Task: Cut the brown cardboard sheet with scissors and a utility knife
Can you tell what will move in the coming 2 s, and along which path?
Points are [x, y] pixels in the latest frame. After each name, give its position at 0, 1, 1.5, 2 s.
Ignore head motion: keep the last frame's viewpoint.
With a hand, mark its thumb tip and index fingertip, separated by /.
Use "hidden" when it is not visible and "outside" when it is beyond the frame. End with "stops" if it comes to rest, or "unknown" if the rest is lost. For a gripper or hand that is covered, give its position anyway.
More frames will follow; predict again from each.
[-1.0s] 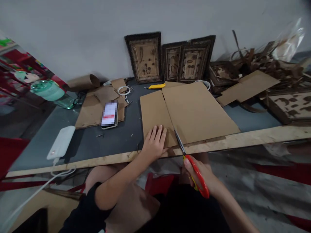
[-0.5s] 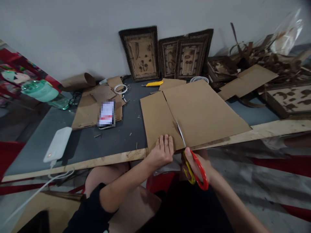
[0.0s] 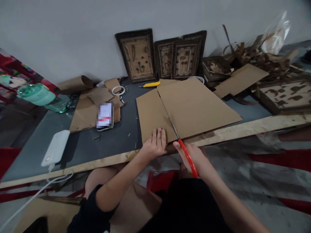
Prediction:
large brown cardboard sheet: [182, 110] [177, 105] stops
red and yellow scissors: [181, 144] [175, 133] [177, 131] hidden
right hand: [172, 140]/[177, 153] [167, 128]/[171, 144] [167, 127]/[171, 143] unknown

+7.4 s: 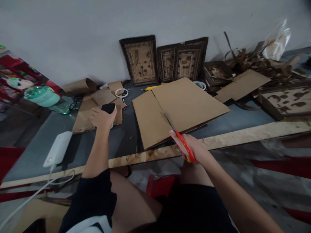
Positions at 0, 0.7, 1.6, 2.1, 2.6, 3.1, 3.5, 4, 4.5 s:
red and yellow scissors: [179, 137] [179, 135] [183, 137] [182, 138] [182, 138] [185, 139] stops
left hand: [117, 108]/[101, 106] [159, 134]/[159, 125] [163, 139]/[164, 131] [164, 140]/[164, 133] [165, 141]/[165, 132] [166, 142]/[167, 132] [166, 141]/[166, 132] [165, 141]/[167, 131] [166, 142]/[168, 133]
right hand: [170, 130]/[176, 149] [166, 129]/[174, 146] [173, 130]/[180, 149] [169, 136]/[179, 150] [170, 137]/[179, 149] [176, 133]/[179, 149] [175, 130]/[181, 149] [177, 132]/[181, 148] [177, 130]/[184, 149]

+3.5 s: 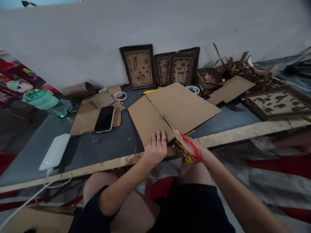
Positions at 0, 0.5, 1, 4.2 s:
red and yellow scissors: [180, 137] [179, 136] [181, 137] [261, 88]
left hand: [163, 141]/[164, 132] [163, 139]/[164, 131] [164, 141]/[165, 133] [163, 130]/[162, 116]
right hand: [172, 129]/[178, 147] [174, 130]/[178, 147] [174, 130]/[181, 148] [276, 64]/[240, 96]

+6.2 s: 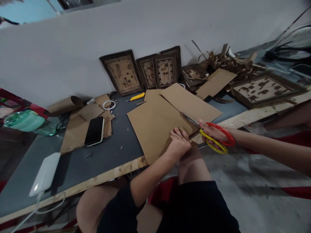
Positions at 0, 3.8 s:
large brown cardboard sheet: [169, 120] [155, 120]
red and yellow scissors: [205, 131] [191, 131]
left hand: [183, 136]/[182, 129] [175, 140]/[169, 127]
right hand: [197, 121]/[205, 139] [182, 127]/[193, 141]

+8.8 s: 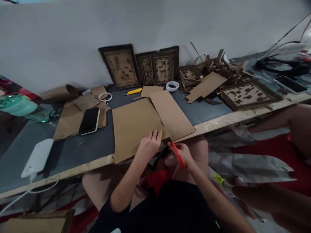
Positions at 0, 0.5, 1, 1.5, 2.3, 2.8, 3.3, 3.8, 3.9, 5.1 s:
large brown cardboard sheet: [150, 123] [151, 125] [152, 125] [160, 143] [163, 155] [155, 119] [150, 118] [150, 120] [149, 119] [155, 118]
red and yellow scissors: [173, 146] [175, 148] [193, 164] [216, 121] [196, 109] stops
yellow utility knife: [134, 91] [134, 91] [134, 91] [134, 91] [134, 91] [134, 91] [134, 91] [131, 95] [130, 93] [156, 114]
left hand: [156, 139]/[160, 132] [158, 140]/[161, 132] [155, 143]/[160, 136] [134, 157]/[147, 152] [134, 164]/[133, 160] [132, 130]/[127, 129] [148, 156]/[144, 138] [148, 152]/[142, 142] [148, 153]/[142, 143] [141, 131]/[138, 117]
right hand: [166, 144]/[172, 151] [168, 149]/[172, 153] [187, 172]/[188, 173] [205, 121]/[209, 125] [184, 129]/[187, 130] [174, 107]/[177, 104] [137, 94]/[133, 88] [134, 95]/[136, 94] [133, 94]/[135, 93] [158, 116]/[154, 114]

